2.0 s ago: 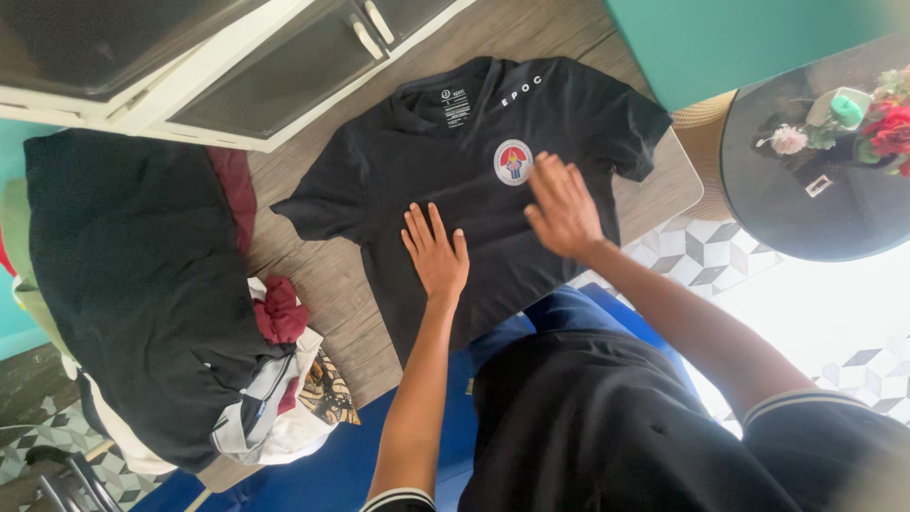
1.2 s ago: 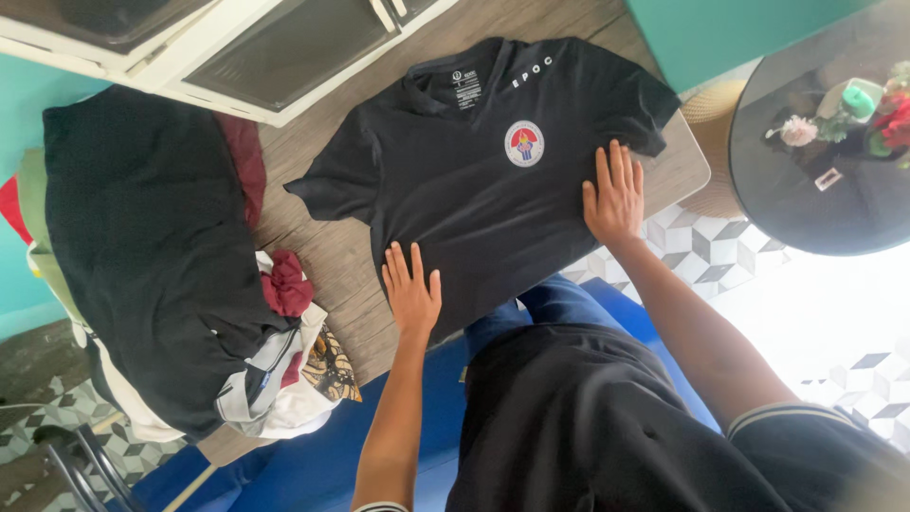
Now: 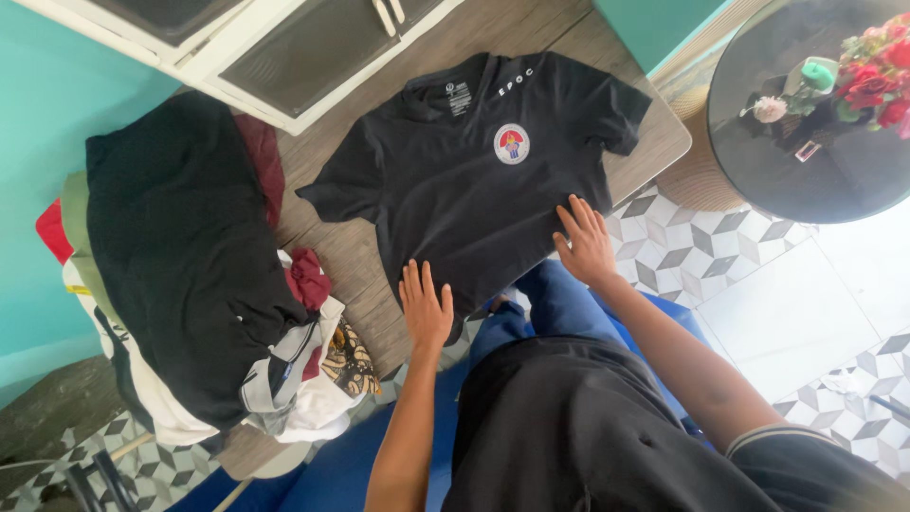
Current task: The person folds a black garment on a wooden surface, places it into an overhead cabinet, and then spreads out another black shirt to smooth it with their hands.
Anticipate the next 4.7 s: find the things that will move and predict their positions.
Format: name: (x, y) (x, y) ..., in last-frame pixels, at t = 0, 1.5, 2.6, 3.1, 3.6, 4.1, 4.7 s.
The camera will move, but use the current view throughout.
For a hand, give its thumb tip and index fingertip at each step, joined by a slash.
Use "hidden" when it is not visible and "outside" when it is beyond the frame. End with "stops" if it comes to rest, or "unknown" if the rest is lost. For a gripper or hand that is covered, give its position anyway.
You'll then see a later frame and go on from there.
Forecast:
left hand: (446, 287)/(424, 264) (477, 161)/(457, 134) (418, 224)/(395, 199) (470, 279)/(450, 251) (417, 334)/(394, 310) (463, 335)/(444, 307) (453, 314)/(434, 289)
right hand: (557, 236)/(561, 207) (546, 98)/(549, 56) (518, 188)/(515, 151) (473, 275)/(468, 238) (563, 255)/(577, 219) (487, 329)/(484, 294) (548, 277)/(550, 244)

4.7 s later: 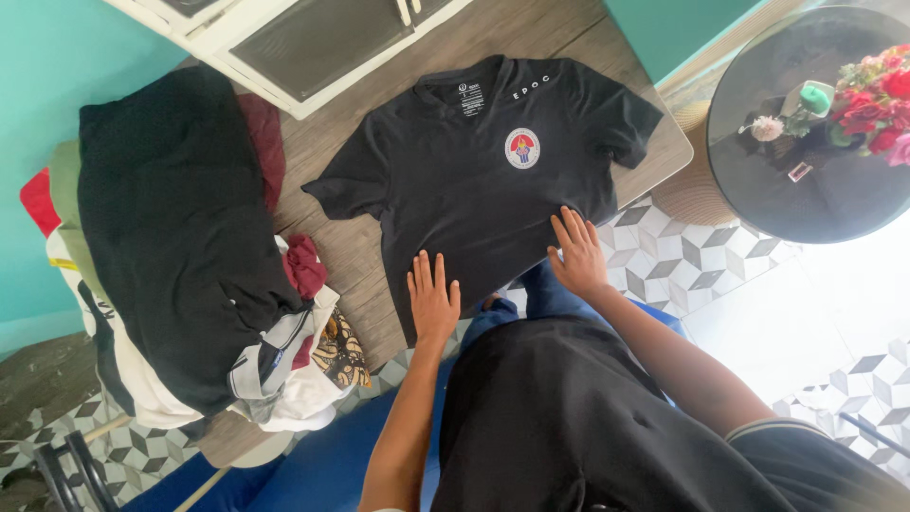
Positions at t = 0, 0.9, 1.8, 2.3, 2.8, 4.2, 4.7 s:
black T-shirt with logo and INDONESIA print: (491, 191) (491, 191) (491, 191) (491, 191) (491, 191) (440, 228) (429, 242)
left hand: (455, 281)/(438, 255) (522, 186)/(503, 159) (534, 151)/(513, 123) (482, 128)/(456, 105) (457, 114)/(426, 93) (495, 272)/(494, 257) (440, 265)/(439, 276)
right hand: (551, 249)/(555, 216) (629, 111)/(659, 72) (551, 145)/(535, 107) (564, 122)/(563, 85) (635, 92)/(651, 58) (497, 199)/(495, 209) (470, 255)/(461, 248)

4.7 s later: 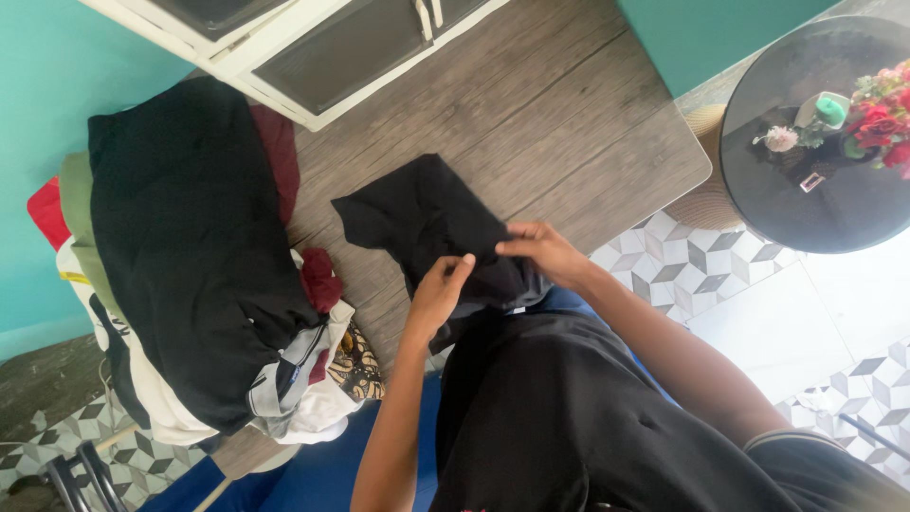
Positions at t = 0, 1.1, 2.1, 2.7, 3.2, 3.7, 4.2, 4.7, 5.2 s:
black T-shirt with logo and INDONESIA print: (452, 236) (574, 229) (564, 131) (541, 131) (525, 152) (499, 193) (489, 199) (495, 207) (510, 204)
left hand: (471, 259)/(467, 270) (498, 308)/(497, 255) (420, 56)/(414, 66) (439, 171)/(421, 165) (483, 260)/(481, 265) (421, 275)/(419, 285) (395, 268)/(396, 273) (408, 259)/(381, 246) (536, 134)/(542, 112)
right hand: (499, 249)/(490, 242) (664, 169)/(653, 164) outside (556, 198)/(566, 209) (497, 280)/(503, 273) (547, 246)/(543, 237) (590, 229)/(592, 217) (621, 210)/(639, 191) (621, 201)/(640, 173)

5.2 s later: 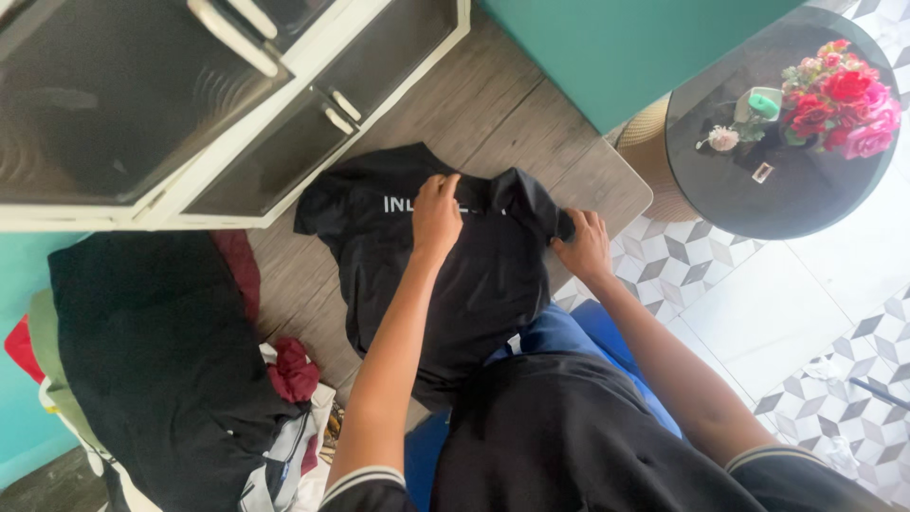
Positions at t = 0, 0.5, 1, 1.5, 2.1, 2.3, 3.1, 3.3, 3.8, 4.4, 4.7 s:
black T-shirt with logo and INDONESIA print: (446, 267) (457, 249) (453, 236) (458, 225) (425, 270) (425, 270) (426, 278) (427, 277) (427, 277) (461, 237) (461, 237)
left hand: (453, 199)/(453, 177) (465, 135)/(462, 123) (452, 141)/(450, 124) (452, 196)/(429, 173) (388, 326)/(351, 320) (388, 337)/(352, 331) (390, 345)/(355, 335) (390, 345)/(356, 335) (391, 343)/(356, 332) (445, 283)/(420, 261) (458, 254)/(434, 230)
right hand: (555, 242)/(568, 211) (606, 181)/(606, 185) (609, 160)/(609, 170) (609, 173)/(620, 150) (517, 291)/(510, 263) (525, 263)/(525, 245) (575, 231)/(572, 229) (581, 219)/(574, 229) (580, 213)/(595, 203) (559, 182)/(584, 152) (543, 162)/(562, 124)

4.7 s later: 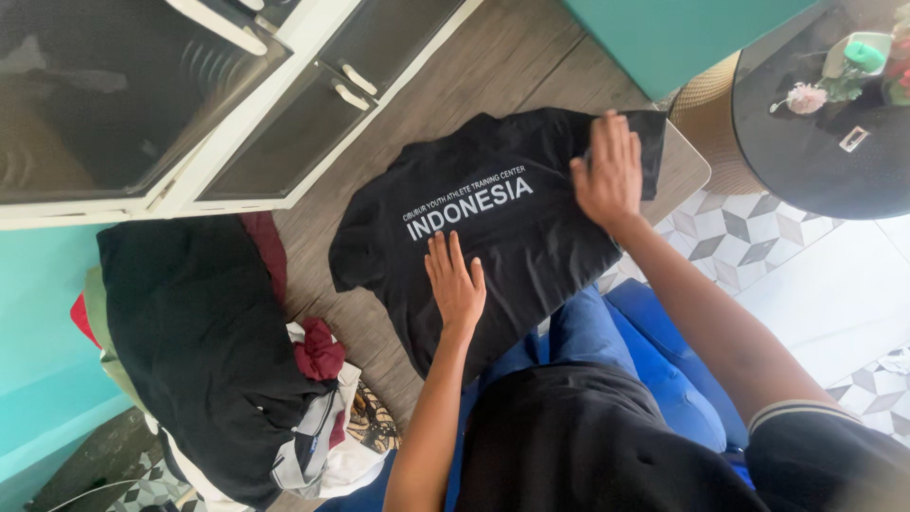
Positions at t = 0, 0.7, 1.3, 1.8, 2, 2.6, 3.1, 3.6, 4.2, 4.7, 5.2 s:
black T-shirt with logo and INDONESIA print: (483, 245) (483, 245) (483, 246) (483, 248) (491, 243) (494, 237) (496, 234) (501, 228) (485, 218) stops
left hand: (476, 258)/(452, 233) (456, 248)/(429, 227) (344, 278)/(347, 283) (349, 275)/(358, 277) (345, 268)/(350, 277) (350, 293)/(350, 299) (358, 302)/(360, 304) (327, 276)/(328, 287) (347, 280)/(334, 273) (392, 220)/(351, 215) (416, 191)/(380, 176)
right hand: (574, 165)/(599, 121) (524, 198)/(529, 155) (492, 238)/(491, 203) (495, 245)/(494, 207) (496, 247)/(494, 208) (495, 247)/(494, 206) (496, 247)/(495, 205) (493, 247)/(492, 205) (499, 230)/(501, 194) (524, 154)/(532, 111) (473, 141)/(469, 96)

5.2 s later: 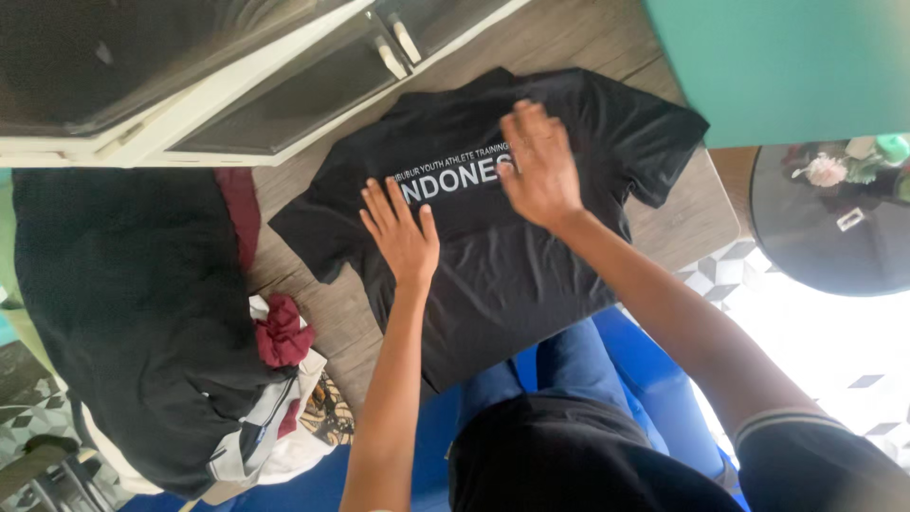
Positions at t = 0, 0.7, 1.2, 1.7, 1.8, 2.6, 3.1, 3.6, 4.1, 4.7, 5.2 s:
black T-shirt with logo and INDONESIA print: (481, 225) (481, 225) (481, 225) (481, 225) (481, 225) (481, 225) (481, 225) (481, 225) (481, 225) (462, 214) (466, 220)
left hand: (425, 205)/(388, 179) (431, 205)/(398, 179) (429, 212)/(394, 186) (494, 292)/(480, 256) (478, 292)/(461, 257) (477, 321)/(460, 288) (440, 323)/(426, 293) (439, 320)/(425, 291) (464, 290)/(446, 270) (652, 238)/(659, 203) (652, 210)/(651, 199)
right hand: (502, 168)/(510, 120) (544, 168)/(568, 115) (553, 236)/(566, 195) (509, 268)/(516, 228) (484, 299)/(485, 261) (483, 323)/(487, 286) (543, 303)/(553, 267) (547, 307)/(553, 272) (601, 275)/(606, 254) (672, 166)/(692, 145) (659, 160)/(675, 156)

